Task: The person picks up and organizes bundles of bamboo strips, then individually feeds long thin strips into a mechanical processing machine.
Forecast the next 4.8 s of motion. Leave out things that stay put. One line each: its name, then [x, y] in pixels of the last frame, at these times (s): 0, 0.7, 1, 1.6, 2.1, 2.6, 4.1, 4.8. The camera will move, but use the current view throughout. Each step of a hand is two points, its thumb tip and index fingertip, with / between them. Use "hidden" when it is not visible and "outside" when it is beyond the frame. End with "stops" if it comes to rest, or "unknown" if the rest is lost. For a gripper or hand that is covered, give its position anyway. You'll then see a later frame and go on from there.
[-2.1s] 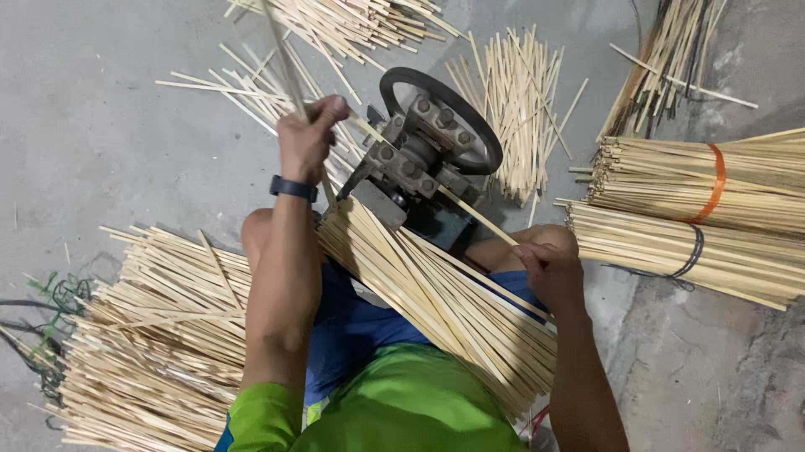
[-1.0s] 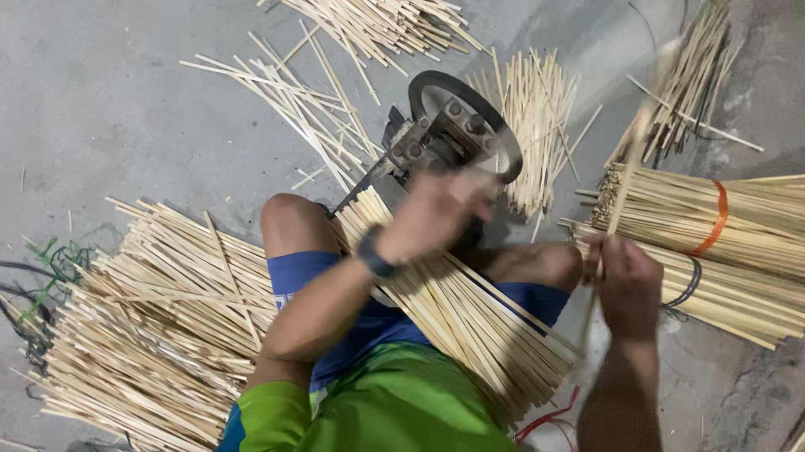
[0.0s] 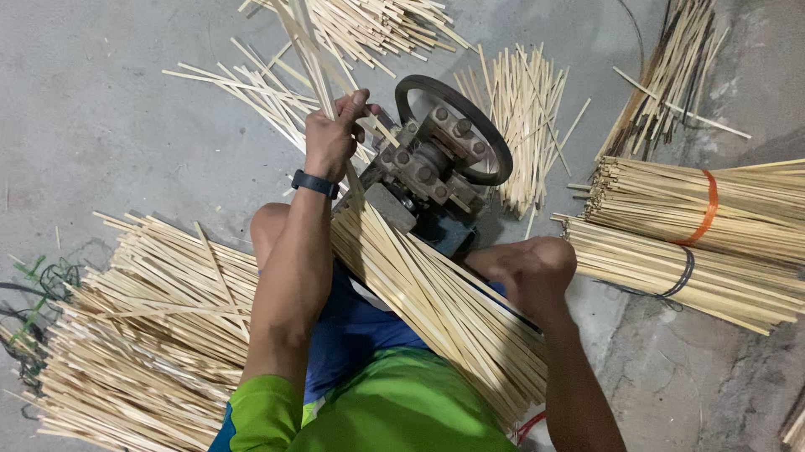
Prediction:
handful of thin bamboo strips: [321, 88] [274, 87] [303, 91] [308, 82] [294, 31] [539, 207] [303, 90] [273, 79]
long thin bamboo strip: hidden [551, 277] [541, 268] [449, 202] hidden hidden hidden hidden
long thin bamboo strip: hidden hidden hidden hidden hidden [539, 253] [322, 67] hidden
long thin bamboo strip: hidden hidden hidden hidden hidden hidden [494, 297] [551, 280]
left hand: [361, 95]/[370, 100] [310, 81]/[321, 93] [347, 98]/[347, 115] [363, 113]/[362, 120] [341, 68]/[349, 61] [440, 199]/[439, 192] [309, 66]/[335, 70] [307, 78]/[317, 78]
right hand: [501, 263]/[507, 269] [560, 288]/[565, 279] [545, 280]/[552, 271] [517, 263]/[521, 256] [515, 259]/[516, 251] [533, 256]/[535, 244] [478, 288]/[483, 282] [542, 281]/[547, 276]

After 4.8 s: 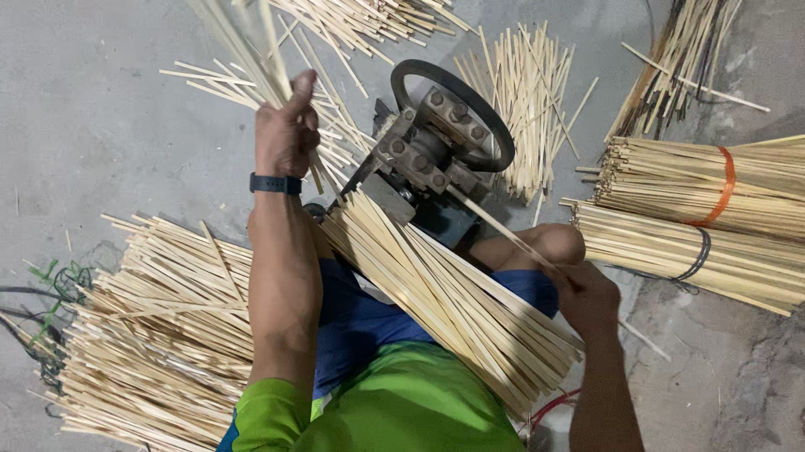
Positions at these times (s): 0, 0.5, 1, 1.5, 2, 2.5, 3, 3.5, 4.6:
handful of thin bamboo strips: [267, 78] [306, 82] [392, 116] [290, 79] [303, 82] [302, 84] [256, 87] [270, 88] [369, 113]
long thin bamboo strip: [560, 272] [388, 135] hidden hidden hidden hidden hidden hidden hidden
long thin bamboo strip: hidden hidden hidden [600, 276] [554, 263] [323, 79] hidden hidden hidden
long pale flexible bamboo strip: hidden hidden hidden hidden hidden hidden [573, 275] [516, 234] [459, 142]
left hand: [300, 76]/[311, 75] [351, 87]/[352, 86] [389, 125]/[399, 124] [334, 87]/[358, 101] [338, 90]/[349, 108] [339, 81]/[350, 86] [272, 78]/[299, 84] [297, 78]/[322, 96] [377, 218]/[388, 221]
right hand: [551, 273]/[555, 268] [508, 239]/[514, 236] [509, 214]/[510, 195] [590, 257]/[580, 271] [516, 238]/[521, 239] [485, 287]/[488, 285] [569, 285]/[572, 278] [532, 251]/[539, 243] [466, 185]/[466, 169]

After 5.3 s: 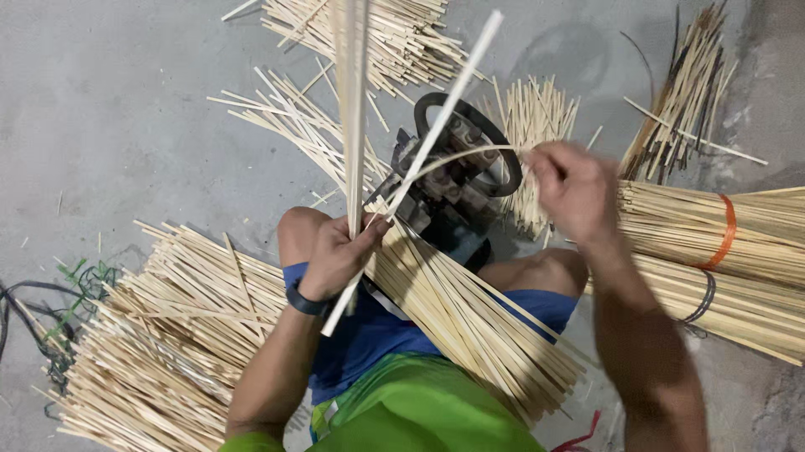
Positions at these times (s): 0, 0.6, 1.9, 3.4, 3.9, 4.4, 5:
handful of thin bamboo strips: [353, 138] [332, 166] [209, 176] [261, 166] [260, 98] [290, 109] [338, 101]
long pale flexible bamboo strip: [413, 173] [379, 170] [265, 214] [402, 124] [274, 80] [292, 99] [292, 99]
long thin bamboo strip: hidden hidden hidden hidden hidden [521, 290] [567, 288]
left hand: [383, 229]/[389, 231] [350, 261]/[353, 260] [291, 237]/[314, 254] [310, 190]/[333, 195] [283, 96]/[296, 109] [318, 109]/[326, 113] [373, 113]/[377, 125]
right hand: [523, 165]/[530, 162] [611, 171]/[600, 173] [521, 151]/[530, 156] [535, 196]/[493, 201] [502, 269]/[503, 268] [514, 289]/[521, 286] [552, 280]/[561, 280]

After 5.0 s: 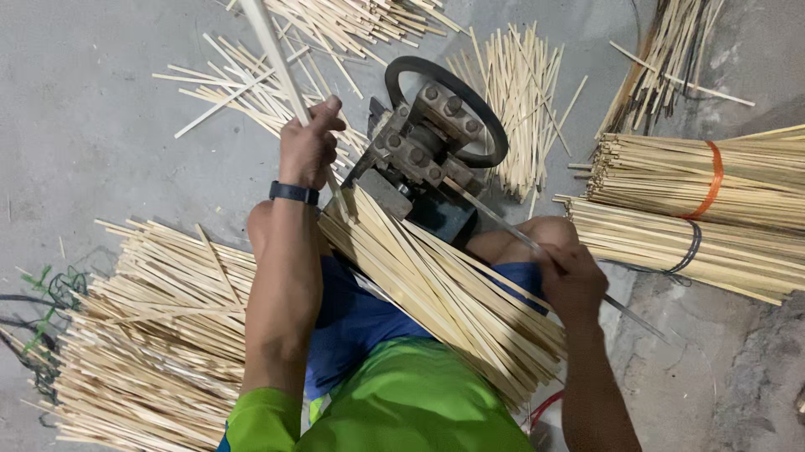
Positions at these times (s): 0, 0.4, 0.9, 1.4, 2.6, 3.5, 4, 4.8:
handful of thin bamboo strips: [289, 88] [302, 89] [224, 89] [283, 89] [281, 104] [273, 95] [304, 94] [293, 111]
long thin bamboo strip: [553, 260] [395, 145] hidden hidden hidden hidden hidden hidden
long thin bamboo strip: hidden hidden [543, 273] [552, 257] [324, 147] hidden hidden hidden
long thin bamboo strip: hidden hidden hidden hidden hidden [536, 250] [306, 82] hidden
left hand: [330, 98]/[337, 109] [340, 95]/[348, 98] [254, 76]/[274, 85] [309, 84]/[327, 106] [324, 115]/[341, 125] [308, 89]/[321, 103] [337, 88]/[343, 97] [318, 87]/[324, 98]
right hand: [538, 253]/[546, 251] [502, 243]/[508, 240] [546, 272]/[549, 268] [554, 259]/[559, 251] [490, 253]/[492, 236] [494, 223]/[502, 222] [470, 271]/[474, 272] [540, 279]/[546, 269]

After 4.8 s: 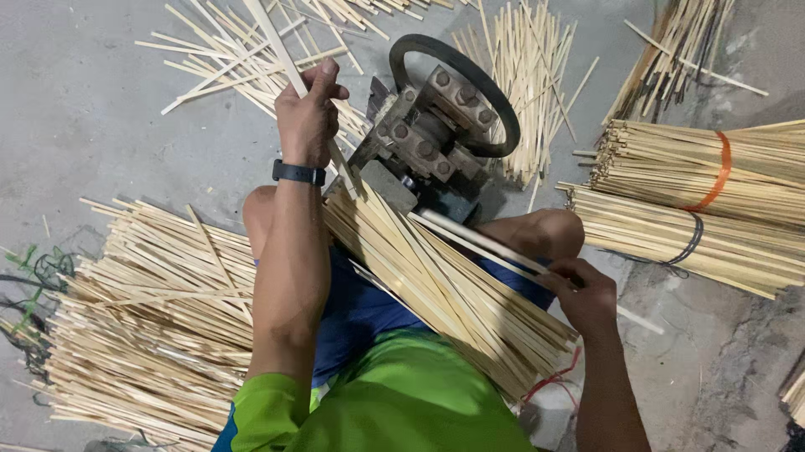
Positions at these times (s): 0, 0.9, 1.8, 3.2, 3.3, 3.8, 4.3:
handful of thin bamboo strips: [299, 85] [305, 68] [250, 65] [252, 64] [242, 65] [237, 64] [303, 72]
long thin bamboo strip: [543, 270] [323, 54] hidden hidden hidden hidden hidden
long thin bamboo strip: hidden [512, 268] [549, 252] [309, 62] [290, 65] hidden hidden
long thin bamboo strip: hidden hidden hidden [511, 274] [516, 275] [548, 270] [547, 250]
left hand: [328, 61]/[334, 73] [344, 60]/[350, 66] [270, 48]/[290, 63] [294, 46]/[301, 54] [272, 45]/[292, 49] [262, 48]/[274, 58] [343, 67]/[343, 74]
right hand: [542, 277]/[549, 267] [492, 255]/[499, 253] [547, 254]/[553, 249] [492, 274]/[495, 271] [496, 275]/[503, 264] [551, 274]/[554, 273] [546, 253]/[551, 244]

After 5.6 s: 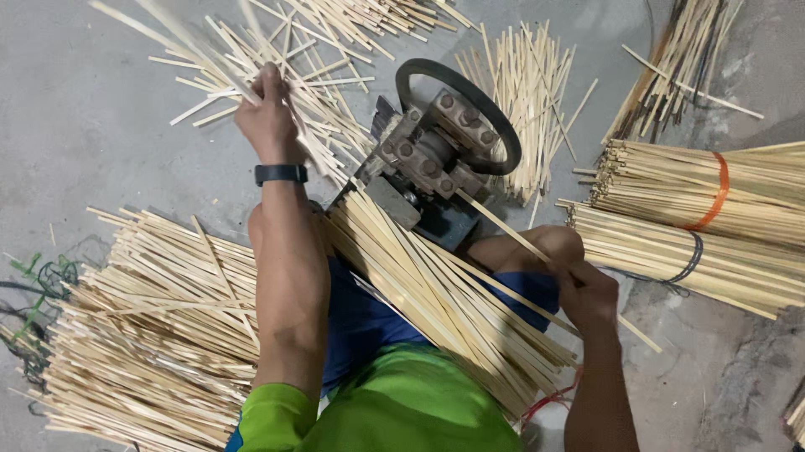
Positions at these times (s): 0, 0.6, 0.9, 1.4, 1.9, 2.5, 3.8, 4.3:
handful of thin bamboo strips: [239, 85] [313, 88] [248, 82] [236, 91] [280, 86] [284, 90] [325, 90] [227, 81]
long thin bamboo strip: [558, 270] [334, 75] [299, 85] [284, 113] hidden hidden hidden hidden
long thin bamboo strip: hidden [505, 290] [523, 278] [566, 269] [437, 175] [324, 140] hidden hidden
long thin bamboo strip: hidden hidden hidden hidden hidden hidden [332, 71] [233, 59]
left hand: [265, 63]/[277, 66] [354, 86]/[358, 87] [289, 70]/[302, 68] [257, 68]/[282, 69] [321, 81]/[319, 82] [332, 114]/[343, 115] [360, 84]/[367, 97] [254, 66]/[275, 68]
right hand: [557, 267]/[560, 265] [496, 285]/[499, 276] [529, 287]/[532, 281] [576, 277]/[578, 273] [528, 258]/[529, 251] [509, 269]/[513, 257] [489, 262]/[493, 259] [556, 297]/[557, 294]

